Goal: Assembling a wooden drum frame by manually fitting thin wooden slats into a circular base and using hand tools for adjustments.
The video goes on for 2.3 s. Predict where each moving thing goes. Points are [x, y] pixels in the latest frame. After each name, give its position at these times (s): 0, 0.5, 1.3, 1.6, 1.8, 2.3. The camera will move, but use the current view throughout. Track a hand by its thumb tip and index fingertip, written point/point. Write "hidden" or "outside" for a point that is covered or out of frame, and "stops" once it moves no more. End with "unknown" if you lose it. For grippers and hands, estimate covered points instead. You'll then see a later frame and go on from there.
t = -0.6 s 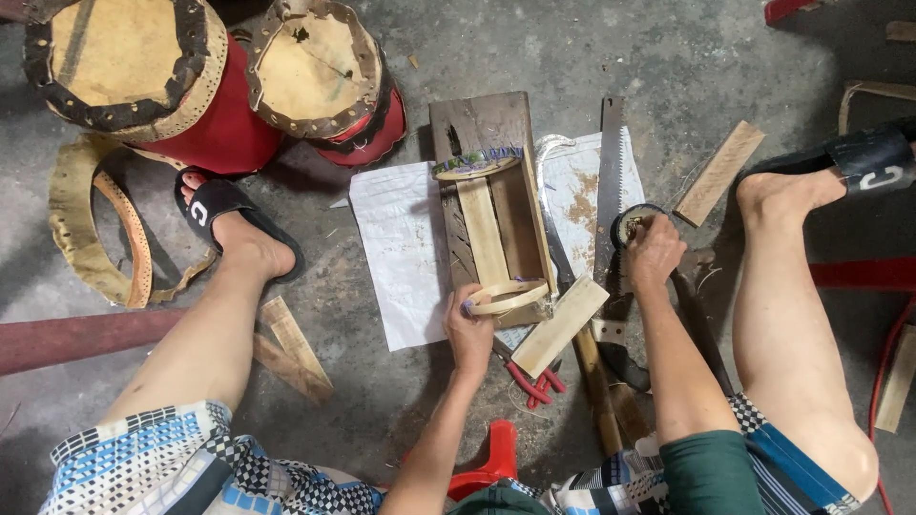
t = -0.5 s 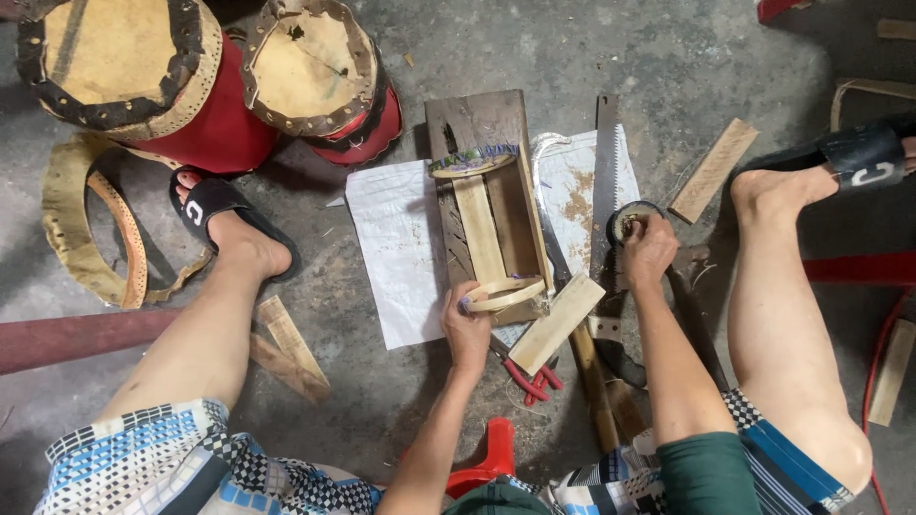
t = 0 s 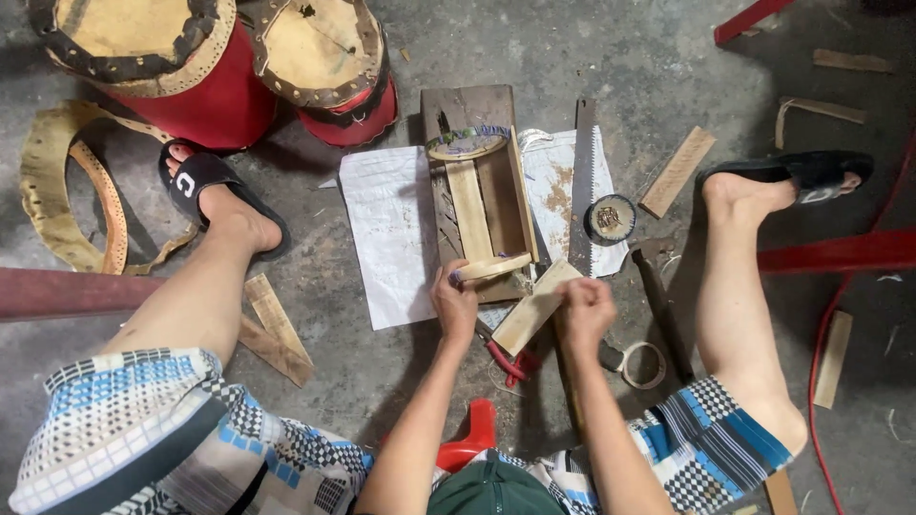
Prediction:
left hand: [474, 279]/[468, 265] [475, 282]/[469, 268] [476, 280]/[467, 270] [478, 285]/[469, 281] [489, 288]/[484, 285] [488, 276]/[487, 286]
right hand: [568, 281]/[573, 279] [503, 274]/[501, 281] [499, 268]/[491, 269] [499, 267]/[490, 267] [499, 267]/[490, 267] [490, 269]/[486, 270]

